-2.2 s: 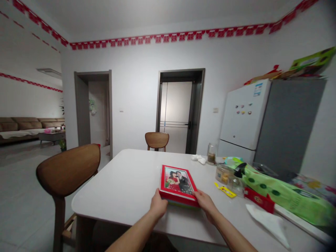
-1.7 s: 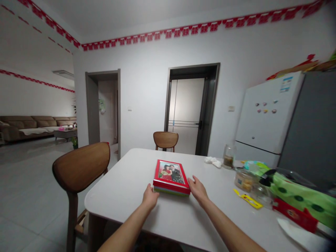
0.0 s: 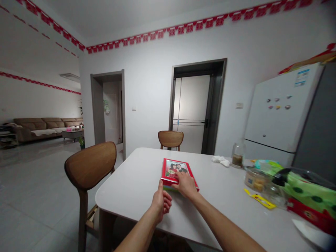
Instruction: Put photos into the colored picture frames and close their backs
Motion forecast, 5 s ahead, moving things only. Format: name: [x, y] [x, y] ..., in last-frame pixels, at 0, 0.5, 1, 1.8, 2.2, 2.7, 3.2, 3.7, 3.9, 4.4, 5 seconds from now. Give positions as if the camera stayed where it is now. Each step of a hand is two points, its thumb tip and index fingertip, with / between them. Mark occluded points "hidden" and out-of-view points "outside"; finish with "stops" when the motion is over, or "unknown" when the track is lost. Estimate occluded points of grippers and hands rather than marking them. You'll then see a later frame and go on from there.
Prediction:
red picture frame: [179, 174] [185, 205] [185, 236] [188, 233] [188, 232] [186, 231] [184, 231] [185, 233] [186, 231] [186, 232] [188, 236]
brown frame backing board: hidden hidden [185, 237] [188, 235] [187, 234] [186, 233] [182, 232] [183, 234] [184, 233] [184, 233] [184, 224]
photo of couple with red dress: [178, 171] [187, 201] hidden hidden hidden hidden hidden hidden hidden hidden hidden
left hand: [161, 179]/[170, 197] [184, 208]/[185, 198] outside [171, 234]/[167, 210] [170, 233]/[165, 210] [170, 232]/[165, 211] [170, 234]/[164, 210] [170, 234]/[165, 210] [170, 233]/[165, 210] [169, 232]/[165, 210] [172, 224]/[169, 211]
right hand: [173, 181]/[175, 178] [195, 195]/[192, 184] [205, 225]/[193, 215] [205, 225]/[199, 224] [201, 219]/[197, 220] [168, 214]/[167, 215] [180, 202]/[179, 203] [182, 210]/[178, 200] [192, 249]/[181, 236] [187, 239]/[183, 223] [187, 222]/[182, 211]

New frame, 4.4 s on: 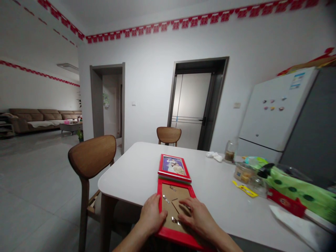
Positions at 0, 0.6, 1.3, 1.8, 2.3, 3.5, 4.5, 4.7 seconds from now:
red picture frame: [179, 211] [181, 214] [181, 211] [186, 211] [184, 208] [186, 214] [198, 218] [190, 218]
brown frame backing board: [178, 209] [178, 202] [141, 196] stops
photo of couple with red dress: hidden hidden [180, 211] [186, 209] [179, 193] [164, 206] [182, 197] [196, 206]
left hand: [165, 211]/[161, 194] [167, 205]/[165, 195] [133, 192]/[132, 187] [178, 223]/[174, 201] [183, 211]/[188, 194] [159, 234]/[163, 209] [175, 201]/[177, 194] [179, 216]/[172, 197]
right hand: [180, 217]/[177, 205] [180, 203]/[177, 195] [200, 211]/[203, 203] [200, 214]/[192, 213] [201, 208]/[198, 212] [212, 216]/[211, 210] [193, 198]/[189, 194] [204, 200]/[199, 194]

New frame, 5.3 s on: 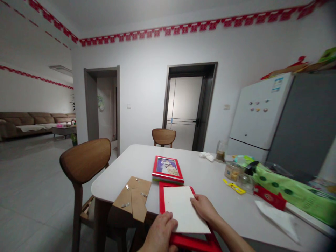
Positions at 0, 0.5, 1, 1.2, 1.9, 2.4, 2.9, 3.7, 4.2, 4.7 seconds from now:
red picture frame: [184, 216] [183, 213] [180, 212] [178, 212] [178, 211] [177, 211] [176, 209] [177, 211] [174, 209] [174, 210]
brown frame backing board: [133, 197] [133, 197] [133, 197] [133, 197] [134, 195] [175, 208] [175, 207] [176, 210] [173, 208] [173, 209]
left hand: outside/[177, 224] [179, 245]/[181, 226] [172, 236]/[178, 231] [170, 244]/[178, 229] [124, 209]/[129, 199] [169, 230]/[169, 222] [176, 248]/[174, 222] [172, 244]/[170, 220] [170, 242]/[170, 220] [169, 244]/[169, 220]
right hand: [191, 199]/[188, 202] [189, 200]/[191, 199] [197, 231]/[190, 217] [189, 220]/[185, 213] [140, 208]/[141, 193] [194, 227]/[187, 216] [190, 227]/[185, 219] [192, 210]/[187, 212] [184, 225]/[178, 218] [180, 243]/[171, 225]

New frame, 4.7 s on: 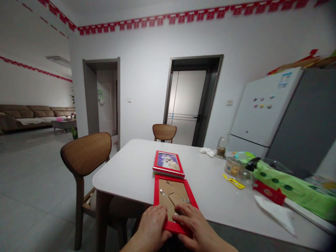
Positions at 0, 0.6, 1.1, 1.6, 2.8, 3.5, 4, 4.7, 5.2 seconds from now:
red picture frame: [175, 202] [172, 205] [172, 205] [171, 206] [179, 183] [220, 205] [221, 193] [216, 193] [216, 193]
red picture frame: [169, 162] [169, 162] [169, 162] [169, 162] [169, 162] [169, 162] [169, 162] [167, 162] [171, 181]
photo of couple with red dress: hidden hidden hidden hidden [183, 183] [220, 203] [220, 191] [216, 191] [216, 191]
purple wedding photo: [169, 162] [169, 162] [169, 162] [169, 162] [169, 162] [169, 162] [169, 162] [167, 161] [174, 180]
left hand: [170, 233]/[169, 211] [169, 241]/[168, 218] [170, 240]/[169, 216] [169, 245]/[168, 216] [179, 213]/[165, 185] [212, 237]/[200, 198] [207, 206]/[209, 199] unknown
right hand: [181, 233]/[172, 216] [164, 200]/[159, 197] [162, 198]/[159, 202] [167, 182]/[169, 185] [187, 187]/[182, 182] [232, 199]/[230, 193] [232, 191]/[228, 187] [171, 174]/[168, 172] [181, 172]/[180, 166]

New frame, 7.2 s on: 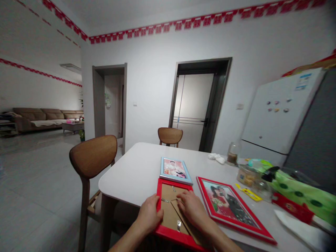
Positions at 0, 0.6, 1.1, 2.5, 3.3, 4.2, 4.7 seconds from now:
red picture frame: [177, 212] [177, 212] [179, 213] [184, 221] [182, 211] [186, 208] [189, 213]
brown frame backing board: [177, 211] [176, 211] [178, 212] [165, 195] [137, 193] stops
purple wedding photo: hidden hidden hidden hidden [182, 211] [165, 194] [161, 205]
left hand: [161, 210]/[164, 199] [161, 210]/[163, 198] [160, 209]/[163, 199] [151, 188]/[151, 192] [148, 202]/[146, 187] [166, 197]/[167, 181] [144, 214]/[145, 201]
right hand: [180, 200]/[177, 199] [174, 191]/[172, 189] [176, 204]/[172, 195] [178, 195]/[176, 189] [200, 219]/[198, 221] [202, 208]/[203, 197] [208, 219]/[208, 210]

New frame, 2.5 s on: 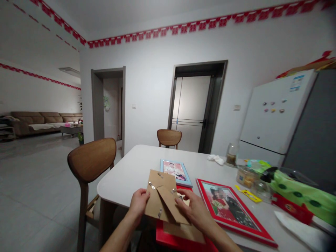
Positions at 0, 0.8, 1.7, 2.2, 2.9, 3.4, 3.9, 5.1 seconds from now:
red picture frame: [184, 224] [181, 214] [185, 211] [188, 216] [185, 218] [189, 224] [188, 222] [187, 219]
brown frame backing board: [164, 198] [135, 197] stops
purple wedding photo: hidden [181, 214] [163, 197] [160, 208] [158, 206] [174, 196] [197, 217] [187, 216]
left hand: [150, 191]/[150, 195] [147, 206]/[145, 190] [165, 201]/[165, 184] [143, 218]/[144, 205] [158, 220]/[165, 210] [166, 198]/[169, 193] [172, 225]/[168, 202] outside/[183, 235]
right hand: [178, 197]/[176, 191] [200, 222]/[198, 224] [201, 210]/[202, 200] [208, 221]/[207, 213] [210, 220]/[208, 214] [186, 203]/[179, 201] [205, 207]/[198, 202] [193, 206]/[198, 209]

